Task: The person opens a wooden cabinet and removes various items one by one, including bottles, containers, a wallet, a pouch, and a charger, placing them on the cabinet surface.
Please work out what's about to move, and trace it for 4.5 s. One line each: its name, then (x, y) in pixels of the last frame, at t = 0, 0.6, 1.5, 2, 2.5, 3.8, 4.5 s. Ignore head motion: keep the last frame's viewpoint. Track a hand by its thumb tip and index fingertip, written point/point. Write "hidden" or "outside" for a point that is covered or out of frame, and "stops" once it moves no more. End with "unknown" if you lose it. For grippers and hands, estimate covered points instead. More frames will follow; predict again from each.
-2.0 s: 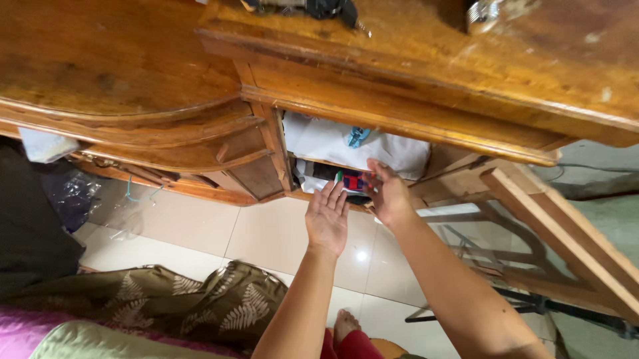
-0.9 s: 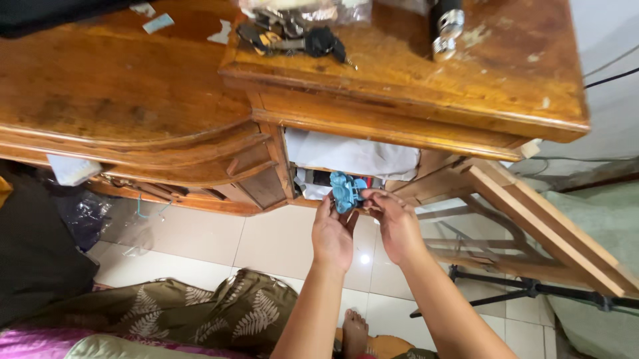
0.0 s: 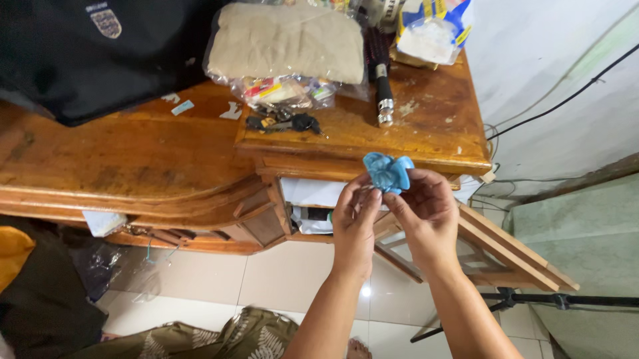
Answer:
blue hair claw clip: (387, 173) (405, 93) (394, 80) stops
green floral bottle with white cap: hidden hidden hidden hidden hidden (368, 151) (367, 188)
left hand: (375, 194)/(373, 175) (367, 134)/(364, 112) (371, 147)/(369, 129) (372, 164)/(365, 143) (311, 246)/(316, 243) (328, 200)/(343, 189) (327, 214)/(342, 203)
right hand: (392, 198)/(409, 174) (399, 113)/(418, 94) (389, 110)/(413, 81) (424, 161)/(429, 156) (378, 229)/(378, 226) (361, 165)/(372, 159) (364, 205)/(372, 202)

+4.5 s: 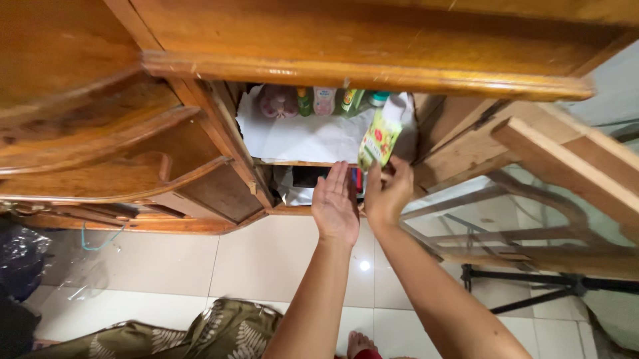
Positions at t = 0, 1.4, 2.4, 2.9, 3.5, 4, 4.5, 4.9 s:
green floral bottle with white cap: (382, 134) outside outside outside outside stops
left hand: (318, 178)/(340, 163) outside outside outside outside outside (224, 190)/(258, 148) (268, 199)/(292, 173)
right hand: (376, 162)/(388, 157) outside outside outside outside outside (497, 158)/(511, 142) (395, 178)/(400, 172)

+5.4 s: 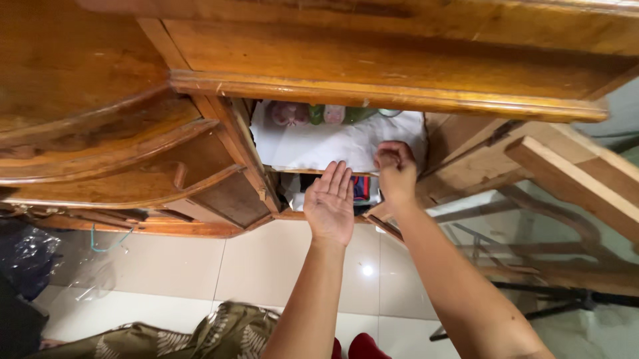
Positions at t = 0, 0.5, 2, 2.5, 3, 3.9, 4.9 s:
green oil bottle with orange cap: (359, 115) (355, 117) (386, 190) (536, 50) outside outside outside
left hand: (316, 181)/(335, 162) (311, 167)/(334, 152) (400, 229)/(385, 198) (592, 95)/(530, 38) outside outside outside
right hand: (384, 154)/(381, 147) (363, 137)/(358, 110) (425, 267)/(446, 242) (557, 156)/(559, 83) outside outside outside

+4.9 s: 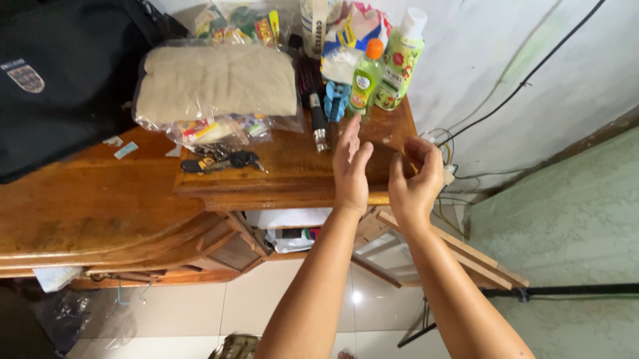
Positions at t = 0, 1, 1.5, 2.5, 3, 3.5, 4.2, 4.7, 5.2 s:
white bottle with pink cap: hidden (302, 183) (302, 183) (313, 208) (325, 237) (349, 229) (403, 142) (388, 107) (385, 103)
left hand: (369, 143)/(357, 115) (298, 250)/(306, 235) (292, 221)/(301, 206) (290, 230)/(298, 215) (293, 256)/(304, 235) (300, 254)/(310, 218) (348, 173)/(355, 144) (349, 147)/(355, 123) (347, 152)/(353, 128)
right hand: (399, 154)/(411, 140) (339, 239)/(339, 235) (314, 199)/(320, 194) (314, 218)/(320, 206) (323, 246)/(331, 235) (345, 243)/(357, 222) (390, 159)/(416, 150) (381, 128)/(402, 121) (378, 123)/(399, 115)

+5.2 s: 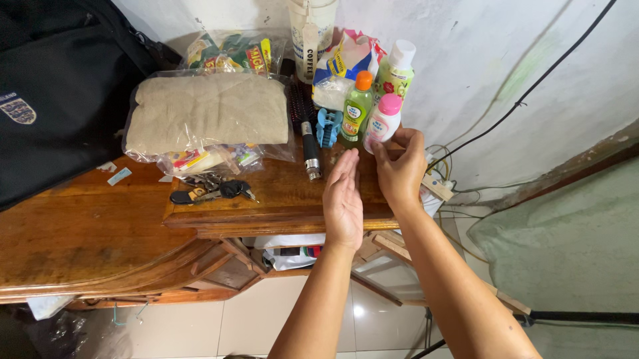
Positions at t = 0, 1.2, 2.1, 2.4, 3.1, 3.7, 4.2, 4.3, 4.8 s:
white bottle with pink cap: (382, 124) (390, 113) stops
white jar with teal lid: (339, 184) (339, 184) (339, 184) (339, 184) (334, 187) (322, 266) (359, 272) (370, 264) (408, 181)
left hand: (343, 176)/(349, 150) (301, 247)/(322, 235) (294, 264)/(306, 253) (301, 241)/(311, 225) (303, 229)/(311, 214) (266, 275)/(270, 249) (313, 281)/(309, 257) (320, 272)/(315, 245) (376, 200)/(370, 170)
right hand: (376, 143)/(397, 135) (365, 232)/(370, 224) (331, 250)/(331, 247) (334, 215)/(339, 208) (327, 195)/(343, 182) (317, 278)/(334, 255) (349, 289)/(382, 264) (359, 282)/(396, 258) (393, 195)/(435, 176)

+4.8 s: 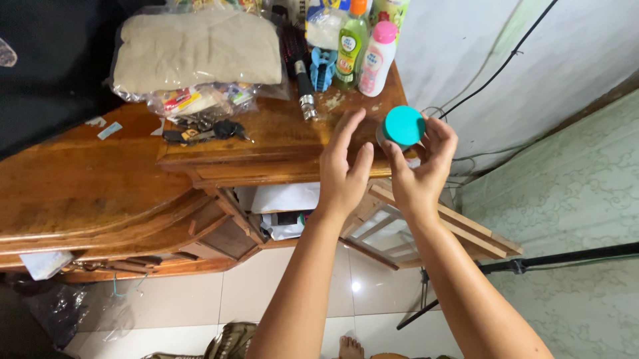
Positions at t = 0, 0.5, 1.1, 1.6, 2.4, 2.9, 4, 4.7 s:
white jar with teal lid: (401, 128) (392, 111) (395, 107) (391, 104) stops
small green bottle with yellow-orange cap: (275, 177) (275, 177) (275, 177) (275, 177) (275, 177) (275, 177) (284, 194) (300, 216)
left hand: (367, 145)/(361, 112) (378, 134)/(368, 97) (389, 133)/(376, 94) (389, 131)/(370, 89) (293, 236)/(297, 222) (269, 226)/(280, 207) (272, 218)/(277, 198) (278, 246)/(283, 222)
right hand: (386, 143)/(430, 120) (376, 122)/(416, 104) (384, 133)/(411, 114) (383, 132)/(409, 117) (319, 238)/(321, 227) (294, 210)/(299, 205) (282, 199)/(295, 185) (294, 224)/(310, 210)

